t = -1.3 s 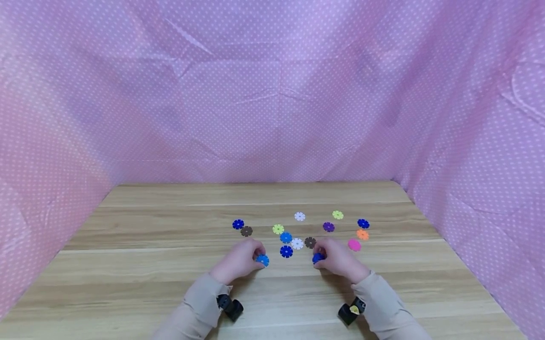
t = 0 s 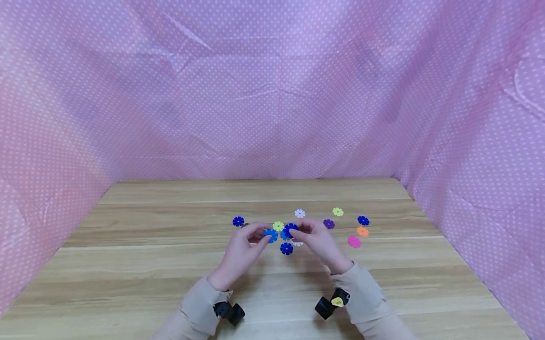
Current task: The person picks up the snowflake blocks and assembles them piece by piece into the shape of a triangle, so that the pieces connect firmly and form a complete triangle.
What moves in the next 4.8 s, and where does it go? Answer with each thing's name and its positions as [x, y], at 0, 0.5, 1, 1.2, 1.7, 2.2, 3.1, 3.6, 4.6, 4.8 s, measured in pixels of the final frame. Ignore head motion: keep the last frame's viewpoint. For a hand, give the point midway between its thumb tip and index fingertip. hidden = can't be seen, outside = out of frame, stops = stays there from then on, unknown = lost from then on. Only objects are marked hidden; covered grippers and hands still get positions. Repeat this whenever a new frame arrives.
light blue snowflake block: [271, 235] [271, 233] [274, 234] [275, 235] [272, 240] [260, 231] [243, 228] [238, 224] [251, 232] [251, 233]
dark blue snowflake block: [290, 230] [283, 230] [284, 230] [283, 232] [280, 236] [269, 229] [254, 228] [250, 225] [261, 232] [262, 233]
dark blue snowflake block: [286, 248] [286, 248] [286, 248] [286, 248] [286, 248] [286, 248] [286, 248] [285, 250] [277, 233] [276, 232]
left hand: [270, 235] [270, 235] [271, 237] [271, 238] [270, 243] [258, 233] [241, 230] [237, 227] [249, 235] [250, 236]
right hand: [288, 233] [279, 228] [278, 230] [278, 231] [274, 238] [282, 231] [280, 252] [279, 258] [275, 232] [275, 232]

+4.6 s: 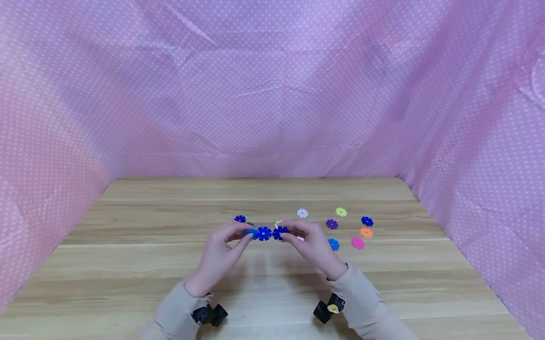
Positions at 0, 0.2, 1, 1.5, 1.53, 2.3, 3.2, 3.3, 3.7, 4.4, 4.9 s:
light blue snowflake block: [253, 233] [253, 234] [264, 240] [267, 243] [267, 243] [262, 246] [252, 244] [250, 244] [249, 243] [245, 244] [244, 242]
dark blue snowflake block: [264, 233] [265, 234] [273, 240] [276, 244] [276, 244] [275, 245] [262, 240] [261, 241] [259, 240] [256, 239] [255, 237]
dark blue snowflake block: [279, 233] [279, 233] [286, 236] [287, 242] [287, 242] [286, 241] [274, 238] [273, 237] [271, 238] [267, 237] [266, 235]
light blue snowflake block: [333, 245] [333, 245] [333, 245] [333, 245] [333, 245] [333, 245] [333, 245] [333, 245] [328, 243] [328, 241] [312, 239]
left hand: [251, 236] [252, 237] [261, 243] [264, 245] [264, 245] [277, 244] [270, 237] [269, 238] [267, 237] [265, 236] [262, 234]
right hand: [278, 232] [278, 233] [285, 240] [285, 246] [285, 245] [284, 240] [319, 233] [322, 235] [323, 244] [323, 247] [306, 244]

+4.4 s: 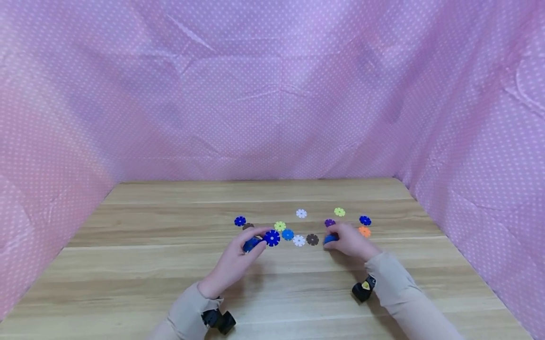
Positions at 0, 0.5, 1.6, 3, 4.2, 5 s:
dark blue snowflake block: [260, 241] [258, 239] hidden [265, 254] [257, 251] [255, 248]
dark blue snowflake block: [272, 238] [270, 236] [272, 239] [275, 252] [269, 249] [266, 245]
light blue snowflake block: [330, 240] [314, 238] [285, 235] [284, 250] [280, 245] [277, 241]
left hand: [268, 237] [266, 235] [268, 237] [276, 253] [266, 249] [263, 245]
right hand: [324, 246] [309, 244] [285, 238] [285, 254] [308, 237] [307, 237]

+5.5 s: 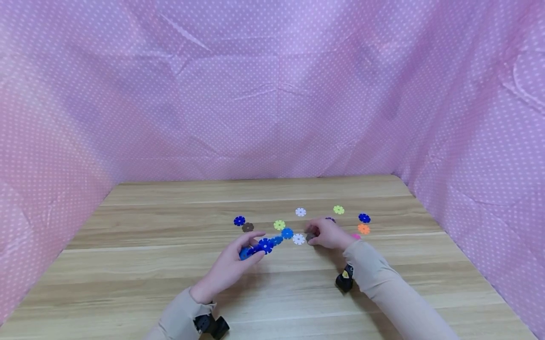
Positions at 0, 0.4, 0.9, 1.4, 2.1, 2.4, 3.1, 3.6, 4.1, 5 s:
brown snowflake block: [310, 236] [312, 238] [302, 247] [289, 236] stops
right hand: [306, 241] [308, 245] [300, 252] [287, 241] [282, 231] [284, 230] stops

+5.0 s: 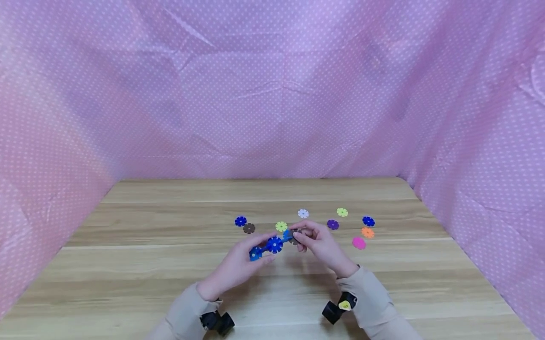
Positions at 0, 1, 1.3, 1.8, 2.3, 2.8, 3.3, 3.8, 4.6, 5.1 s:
light blue snowflake block: [255, 253] [259, 264] [253, 255] [249, 243] [251, 242] [252, 243] [258, 243] [262, 246] [264, 248] [264, 252]
dark blue snowflake block: [265, 249] [267, 256] [259, 245] [251, 231] [251, 231] [249, 233] [254, 233] [259, 235] [264, 239] [263, 241]
dark blue snowflake block: [274, 245] [276, 248] [266, 236] [252, 220] [251, 221] [245, 222] [252, 222] [257, 225] [265, 227] [263, 228]
light blue snowflake block: [284, 239] [285, 241] [273, 226] [255, 209] [251, 211] [244, 212] [250, 212] [255, 214] [265, 218] [263, 218]
brown snowflake block: [294, 236] [293, 234] [280, 218] [258, 200] [251, 203] [243, 203] [248, 203] [254, 206] [266, 211] [264, 209]
white snowflake block: hidden hidden [300, 240] [300, 240] [299, 240] [300, 244] [289, 242] [277, 243] [277, 245] [275, 249]
left hand: [274, 247] [261, 265] [253, 254] [245, 241] [248, 243] [247, 243] [253, 243] [258, 245] [261, 246] [261, 252]
right hand: [289, 234] [290, 229] [300, 225] [295, 239] [294, 244] [297, 252] [286, 248] [274, 247] [273, 248] [274, 255]

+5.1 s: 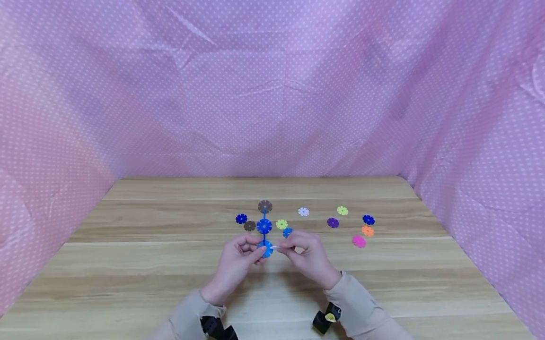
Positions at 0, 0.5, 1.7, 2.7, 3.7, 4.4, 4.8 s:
light blue snowflake block: [265, 249] [268, 251] [243, 237] [243, 238] [248, 238] [257, 239] [260, 239]
dark blue snowflake block: [264, 238] [267, 240] [241, 227] [241, 227] [246, 228] [256, 228] [259, 229]
dark blue snowflake block: [264, 226] [267, 227] [241, 216] [241, 217] [246, 217] [255, 216] [259, 217]
light blue snowflake block: [264, 215] [268, 217] [240, 206] [240, 206] [245, 207] [255, 207] [258, 208]
brown snowflake block: [265, 207] [268, 208] [239, 197] [239, 198] [245, 198] [255, 197] [258, 198]
white snowflake block: [276, 246] [276, 249] [254, 234] [254, 234] [259, 236] [269, 236] [272, 237]
left hand: [262, 250] [265, 251] [238, 237] [237, 236] [243, 238] [253, 239] [256, 239]
right hand: [275, 252] [275, 253] [289, 233] [282, 234] [287, 249] [283, 243] [284, 237]

